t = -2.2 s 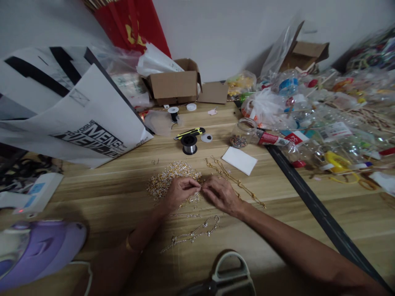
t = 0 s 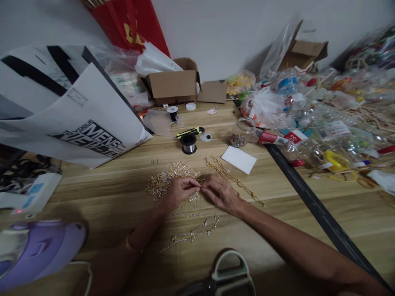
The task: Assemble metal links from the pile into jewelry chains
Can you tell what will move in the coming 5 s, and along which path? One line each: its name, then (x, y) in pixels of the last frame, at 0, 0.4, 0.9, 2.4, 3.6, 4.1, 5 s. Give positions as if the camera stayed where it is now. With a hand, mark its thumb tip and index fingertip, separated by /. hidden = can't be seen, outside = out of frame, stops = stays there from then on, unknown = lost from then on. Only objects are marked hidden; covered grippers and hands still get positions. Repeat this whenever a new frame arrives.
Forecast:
left hand: (200, 190)/(200, 189) (201, 190)/(200, 187) (201, 191)/(201, 186) (199, 186)/(199, 187) (215, 214)/(211, 218) (213, 206)/(212, 210) (201, 189)/(200, 187)

